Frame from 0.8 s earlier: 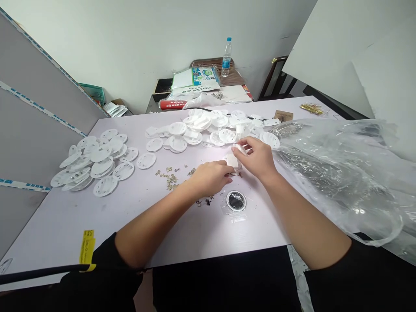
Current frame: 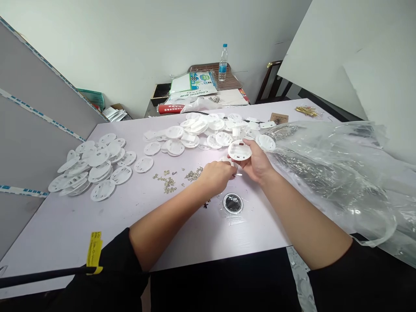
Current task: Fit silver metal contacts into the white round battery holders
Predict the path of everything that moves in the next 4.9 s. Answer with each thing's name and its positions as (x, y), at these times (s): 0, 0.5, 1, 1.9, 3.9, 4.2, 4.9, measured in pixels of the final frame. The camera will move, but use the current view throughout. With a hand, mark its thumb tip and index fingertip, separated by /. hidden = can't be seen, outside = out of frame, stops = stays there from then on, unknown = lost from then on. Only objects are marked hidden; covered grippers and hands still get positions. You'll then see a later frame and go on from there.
white round battery holder: (239, 151) (234, 151) (227, 153) (211, 164) (218, 175) (218, 179) (219, 180)
thin dark metal tool: hidden (217, 171) (191, 163) (187, 166) (198, 168) (202, 170) (210, 177)
left hand: (230, 175)/(231, 177) (218, 172)/(219, 173) (200, 163)/(202, 163) (201, 163)/(199, 165) (200, 169)/(203, 165) unknown
right hand: (241, 139)/(237, 144) (235, 143)/(236, 146) (222, 157)/(224, 146) (212, 168)/(207, 159) (209, 188)/(209, 165) (216, 190)/(213, 175) (217, 188)/(215, 176)

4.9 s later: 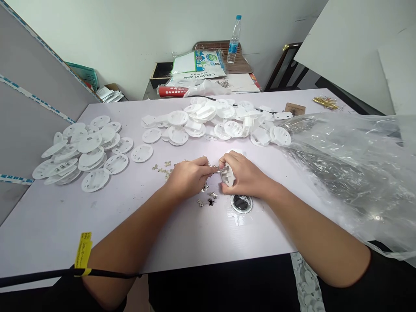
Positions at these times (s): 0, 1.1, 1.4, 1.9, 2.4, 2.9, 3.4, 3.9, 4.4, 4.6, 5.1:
white round battery holder: (227, 175) (229, 175) (228, 176) (230, 173) (224, 160) (221, 161) (237, 151) (234, 152) (228, 156) (223, 163) (220, 171)
thin dark metal tool: (216, 171) (217, 175) (218, 175) (219, 173) (205, 163) (204, 167) (203, 171) (199, 163) (194, 154) (196, 153) (205, 167)
left hand: (205, 172)/(218, 171) (209, 175)/(217, 177) (207, 176)/(216, 178) (209, 174)/(217, 174) (219, 171)/(216, 168) (218, 170)/(213, 168) (208, 178)/(210, 175) (206, 182)/(206, 187) (207, 164)/(205, 162) (208, 160)/(203, 161) (208, 170)/(208, 170)
right hand: (224, 184)/(223, 170) (225, 183)/(224, 171) (225, 183)/(224, 171) (224, 182)/(226, 168) (230, 157)/(222, 163) (228, 155)/(219, 166) (237, 148)/(233, 149) (228, 157)/(230, 149) (225, 163)/(227, 152) (221, 172)/(221, 158) (220, 181)/(216, 166)

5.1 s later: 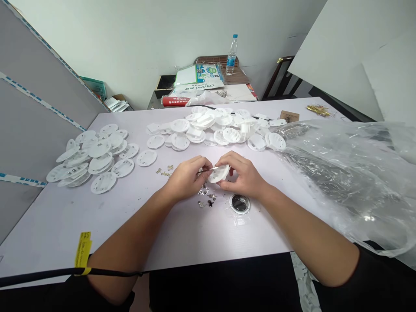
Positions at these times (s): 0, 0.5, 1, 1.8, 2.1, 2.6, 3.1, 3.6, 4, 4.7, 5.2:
white round battery holder: (219, 173) (218, 176) (218, 172) (218, 174) (220, 172) (225, 174) (225, 175) (225, 175) (226, 175) (227, 182) (227, 182)
thin dark metal tool: (205, 170) (203, 171) (203, 166) (203, 167) (204, 165) (200, 162) (201, 164) (197, 164) (208, 168) (218, 179) (220, 180)
left hand: (208, 173)/(208, 173) (209, 174)/(208, 174) (207, 173)/(208, 171) (209, 172)/(208, 174) (211, 172)/(209, 172) (214, 176)/(210, 172) (213, 179)/(207, 176) (217, 178)/(209, 175) (210, 174)/(210, 170) (205, 179)/(216, 181) (204, 179)/(216, 182)
right hand: (220, 183)/(215, 168) (221, 185)/(215, 171) (221, 182)/(216, 169) (223, 182)/(217, 172) (224, 182)/(220, 171) (222, 189)/(226, 171) (221, 191)/(221, 173) (219, 193)/(222, 175) (228, 183)/(220, 173) (231, 189)/(229, 182) (230, 189)/(229, 182)

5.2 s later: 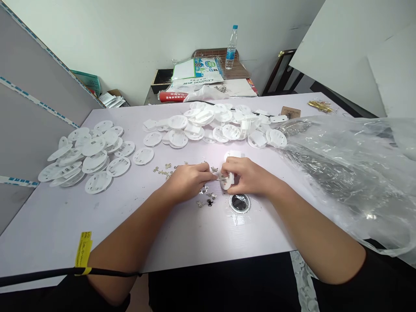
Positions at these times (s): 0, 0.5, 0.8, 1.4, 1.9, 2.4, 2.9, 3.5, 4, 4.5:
white round battery holder: (227, 180) (227, 180) (226, 180) (226, 180) (227, 178) (227, 164) (219, 167) (223, 176) (219, 171) (220, 172)
thin dark metal tool: (219, 179) (218, 178) (218, 178) (220, 177) (220, 176) (206, 171) (199, 160) (206, 165) (199, 160) (201, 163)
left hand: (203, 177)/(216, 180) (198, 179)/(215, 182) (197, 180)/(214, 182) (197, 182)/(210, 184) (195, 180)/(216, 178) (217, 177)/(221, 167) (212, 168)/(210, 171) (218, 175)/(217, 178) (214, 169)/(212, 172) (217, 178)/(205, 178)
right hand: (230, 187)/(228, 181) (230, 187)/(229, 181) (230, 188)/(229, 181) (230, 187)/(229, 182) (231, 186)/(229, 181) (224, 174)/(223, 166) (221, 166)/(222, 177) (219, 175)/(220, 171) (222, 170)/(218, 170) (217, 179)/(217, 173)

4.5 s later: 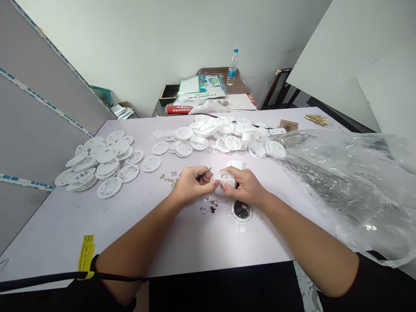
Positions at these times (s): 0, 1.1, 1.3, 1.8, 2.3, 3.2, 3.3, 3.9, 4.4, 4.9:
white round battery holder: (223, 180) (95, 149) hidden hidden hidden hidden hidden hidden hidden hidden
white round battery holder: hidden hidden hidden hidden (243, 158) (233, 167) (231, 170) (226, 172) (223, 175) (219, 179)
thin dark metal tool: (206, 172) (100, 139) (119, 144) (195, 175) (209, 198) (196, 172) (196, 171) (187, 170) stops
left hand: (221, 186)/(209, 185) (106, 142)/(98, 144) (126, 146)/(121, 148) (198, 182)/(200, 185) (213, 215)/(215, 205) (207, 179)/(207, 178) (207, 176)/(208, 176) (204, 169)/(201, 179) (201, 172)/(202, 175) (200, 171)/(199, 176)
right hand: (220, 186)/(220, 181) (228, 172)/(226, 167) (230, 172)/(228, 166) (234, 160)/(234, 156) (251, 144)/(239, 151) (229, 162)/(227, 161) (227, 165)/(225, 164) (224, 168)/(223, 167) (221, 171)/(221, 171) (218, 177)/(217, 174)

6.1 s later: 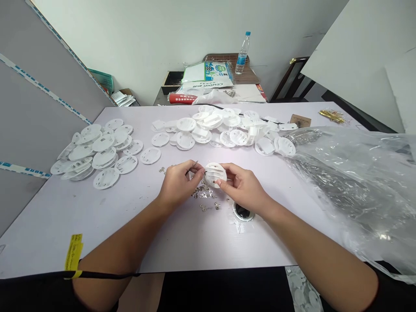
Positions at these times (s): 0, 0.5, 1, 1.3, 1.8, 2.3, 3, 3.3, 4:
white round battery holder: (215, 175) (213, 178) (221, 179) (226, 185) (225, 187) (227, 187) (224, 187) (226, 186) (236, 171)
thin dark metal tool: (193, 166) (192, 171) (200, 173) (204, 175) (212, 177) (219, 183) (218, 182) (220, 182) (213, 177)
left hand: (203, 171)/(202, 174) (205, 172)/(201, 173) (215, 176)/(211, 174) (218, 181)/(214, 179) (201, 180)/(209, 179) (205, 184)/(213, 185) (201, 188)/(207, 190) (202, 189)/(208, 192) (216, 180)/(222, 172)
right hand: (217, 182)/(211, 168) (216, 186)/(209, 172) (212, 199)/(214, 162) (211, 205)/(216, 170) (222, 195)/(220, 182) (223, 194)/(222, 182) (223, 193)/(223, 184) (222, 194)/(224, 182) (223, 179)/(232, 166)

